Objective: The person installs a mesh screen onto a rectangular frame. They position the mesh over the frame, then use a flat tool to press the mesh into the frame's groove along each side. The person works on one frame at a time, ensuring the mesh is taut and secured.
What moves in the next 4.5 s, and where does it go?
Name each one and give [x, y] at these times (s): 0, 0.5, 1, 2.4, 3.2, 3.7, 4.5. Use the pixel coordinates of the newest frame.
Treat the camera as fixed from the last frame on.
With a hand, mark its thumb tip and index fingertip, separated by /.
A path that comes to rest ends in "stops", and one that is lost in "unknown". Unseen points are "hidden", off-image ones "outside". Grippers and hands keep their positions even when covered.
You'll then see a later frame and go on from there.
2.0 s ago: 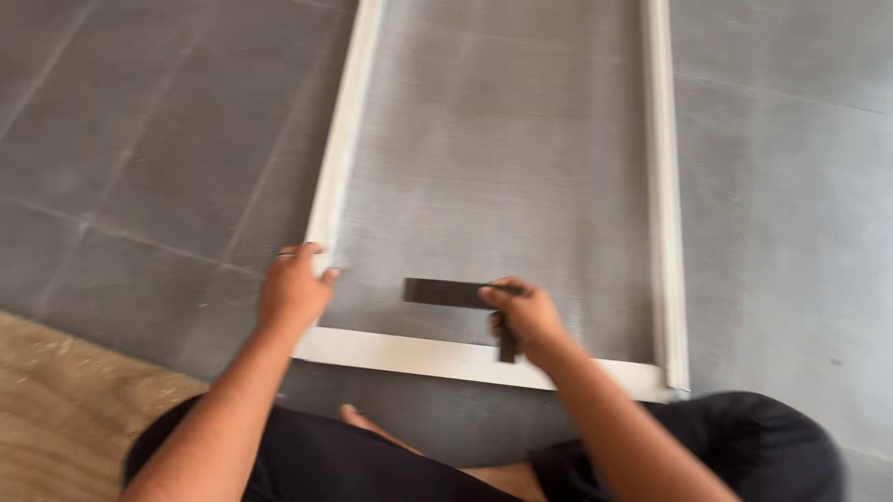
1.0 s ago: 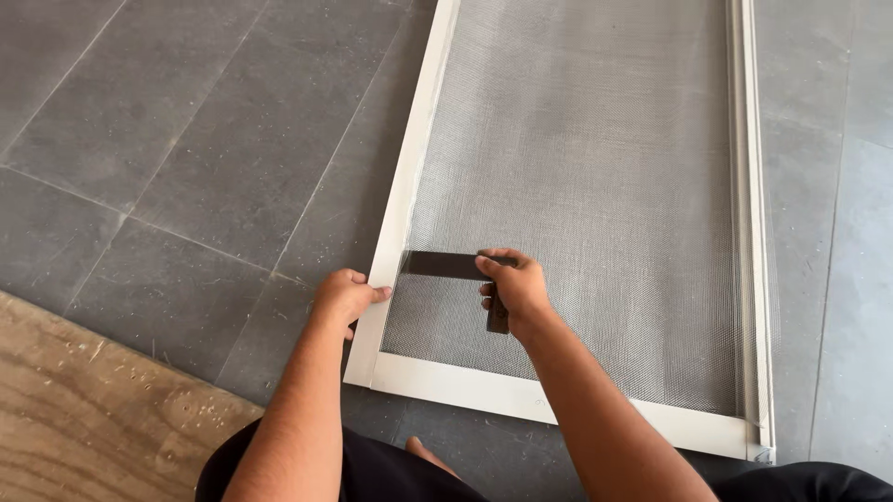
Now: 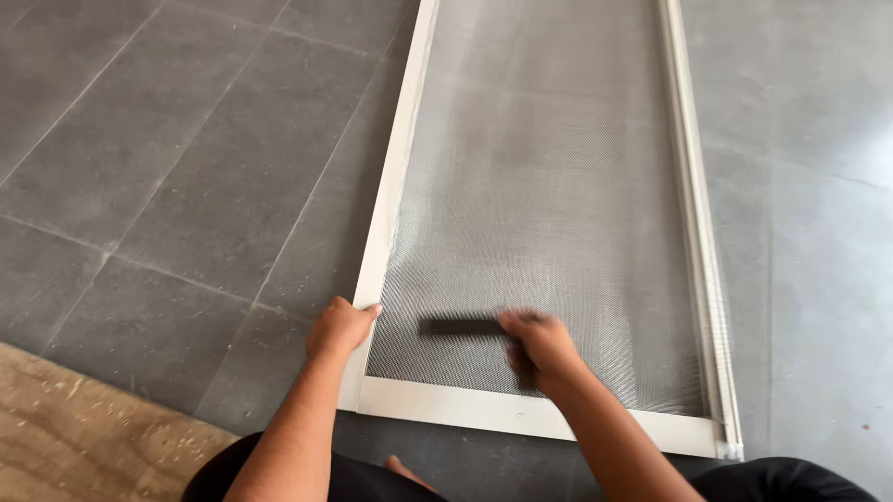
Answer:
metal try square: [481, 329] [636, 364] [574, 423] [767, 395] [695, 346] [656, 352] [675, 360]
white rectangular screen frame: [541, 188] [643, 200] [674, 172] [457, 226] [487, 261] stops
gray mesh sheet: [541, 188] [639, 199] [672, 173] [456, 223] [478, 243] [490, 253] [477, 245]
left hand: [380, 307]/[347, 310] [547, 379]/[525, 385] [523, 224]/[508, 230] [518, 384]/[519, 391] [600, 399]/[588, 390] [604, 399]/[587, 392] [562, 377]/[553, 372]
right hand: [504, 320]/[503, 323] [666, 373]/[659, 384] [609, 397]/[621, 400] [772, 355]/[778, 364] [713, 340]/[718, 339] [652, 328]/[657, 320] [645, 343]/[674, 336]

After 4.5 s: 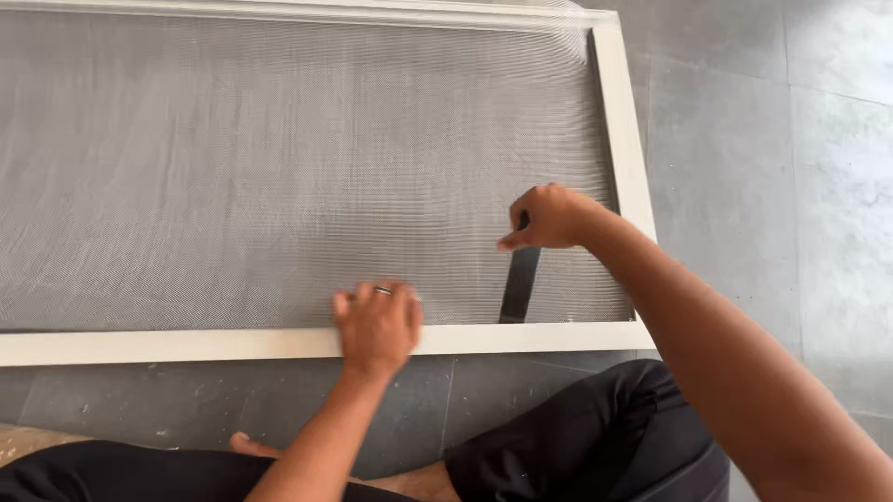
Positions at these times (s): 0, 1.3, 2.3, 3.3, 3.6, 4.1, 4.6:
metal try square: [523, 268] [533, 282] [427, 283] [351, 318] [385, 313] [403, 281] [290, 259]
gray mesh sheet: [300, 170] [281, 174] [301, 167] [328, 204] [313, 209] [321, 185] [332, 180]
left hand: [412, 299]/[405, 295] [398, 312]/[391, 306] [335, 347]/[344, 317] [300, 368]/[304, 355] [261, 391]/[291, 343] [241, 363]/[248, 309] [183, 351]/[194, 306]
right hand: [494, 254]/[525, 244] [528, 260]/[546, 260] [415, 272]/[433, 256] [340, 301]/[356, 278] [374, 303]/[390, 284] [401, 265]/[418, 256] [285, 243]/[304, 230]

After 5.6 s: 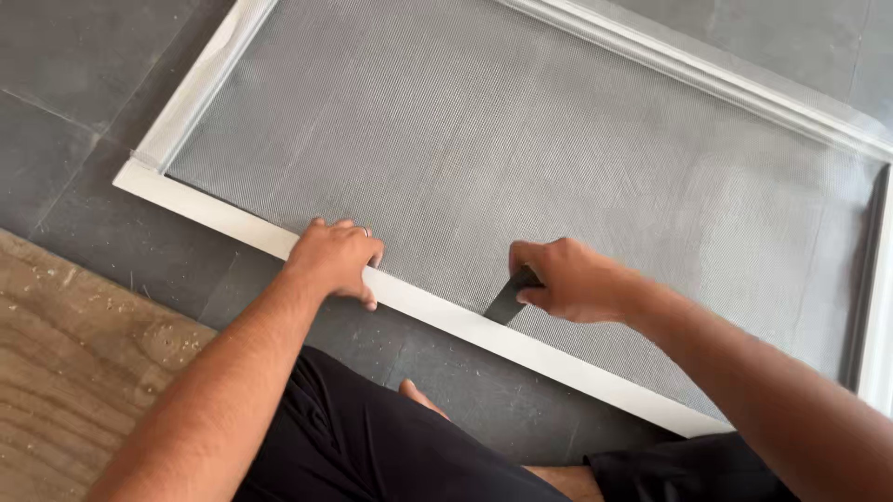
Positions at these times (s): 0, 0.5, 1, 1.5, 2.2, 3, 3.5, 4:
metal try square: [515, 294] [510, 271] [402, 215] [416, 247] [560, 277] [463, 244] [437, 215] [356, 243]
gray mesh sheet: [523, 188] [525, 191] [538, 200] [556, 206] [609, 210] [601, 210] [595, 205] [602, 196]
left hand: [370, 312]/[370, 264] [357, 307]/[362, 260] [330, 299]/[330, 251] [333, 290]/[322, 237] [380, 314]/[394, 257] [351, 303]/[352, 255] [343, 297]/[330, 246] [343, 308]/[322, 236]
right hand: [526, 289]/[533, 273] [518, 261]/[525, 249] [406, 199]/[413, 191] [426, 230]/[429, 215] [561, 263]/[568, 255] [450, 231]/[461, 221] [442, 200]/[453, 197] [356, 217]/[366, 193]

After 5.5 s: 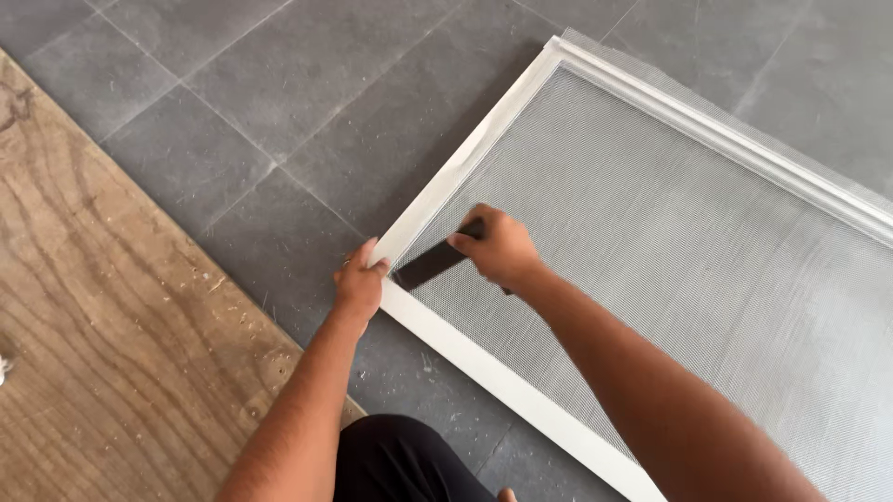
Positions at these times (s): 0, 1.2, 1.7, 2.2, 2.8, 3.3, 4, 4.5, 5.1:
metal try square: [444, 257] [566, 349] outside outside outside outside outside stops
white rectangular screen frame: [670, 296] [670, 296] [670, 296] [715, 337] [579, 118] [625, 140] [741, 198] [738, 216] [738, 216]
gray mesh sheet: [670, 296] [670, 296] [670, 296] [713, 336] [574, 117] [618, 138] [726, 193] [729, 206] [729, 206]
left hand: [385, 257]/[376, 237] [374, 248]/[371, 233] [501, 351]/[489, 308] [512, 397]/[525, 360] [522, 300]/[530, 244] [786, 283]/[768, 257] [886, 430]/[859, 364] [633, 453]/[661, 395] [649, 465]/[662, 386]
right hand: [446, 240]/[457, 233] [570, 335]/[582, 334] outside outside outside outside [864, 482]/[822, 476] [821, 497]/[856, 490] [834, 483]/[869, 448]

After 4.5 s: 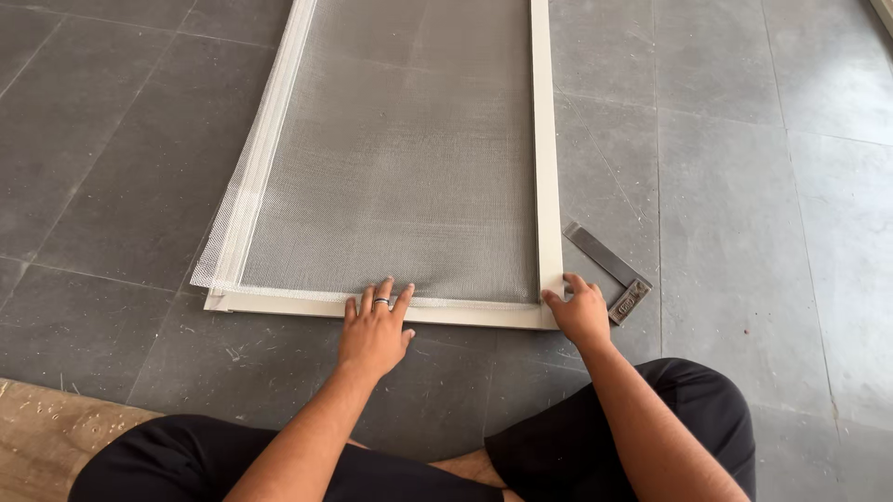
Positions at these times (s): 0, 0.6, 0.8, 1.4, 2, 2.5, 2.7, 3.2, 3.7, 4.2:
left hand: [410, 337]/[408, 287] [422, 337]/[404, 281] [425, 335]/[404, 280] [405, 304]/[405, 283] [374, 297]/[385, 308] [397, 277]/[408, 291] [398, 282]/[405, 287] [398, 285]/[406, 287] [406, 280]/[411, 283] [396, 277]/[407, 285]
right hand: [546, 292]/[567, 276] [547, 279]/[560, 246] [553, 270]/[558, 243] [424, 307]/[424, 287] [428, 297]/[429, 288] [430, 297]/[429, 287] [420, 306]/[426, 283] [425, 294]/[418, 279] stops

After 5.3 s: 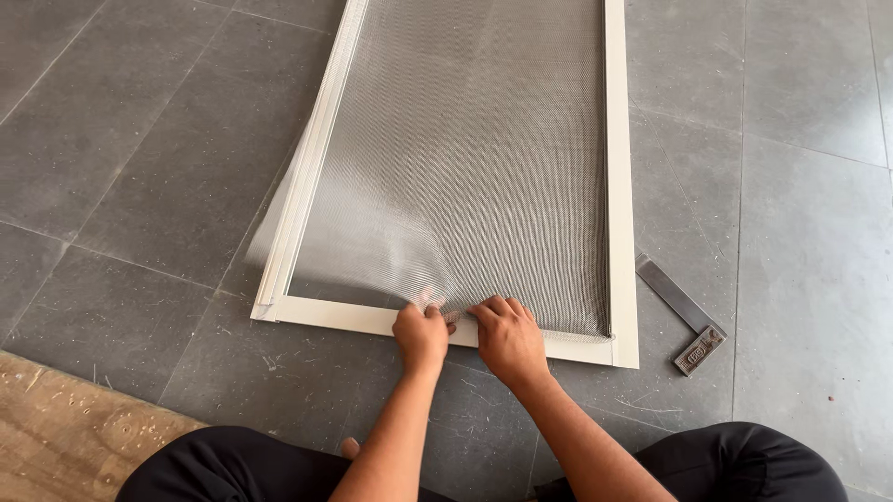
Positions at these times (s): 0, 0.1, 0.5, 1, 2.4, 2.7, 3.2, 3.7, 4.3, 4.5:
left hand: [433, 302]/[435, 304] [428, 301]/[429, 303] [404, 290]/[401, 296] [305, 295]/[273, 306] [511, 339]/[502, 332] [502, 312]/[506, 315] [476, 302]/[479, 305] stops
right hand: [484, 320]/[474, 309] [484, 320]/[474, 310] [482, 324]/[472, 312] [496, 338]/[491, 323] [546, 332]/[547, 322] [556, 339]/[562, 331] [536, 318]/[514, 317] [527, 303]/[509, 309] [543, 310]/[511, 314] [514, 307]/[491, 311]

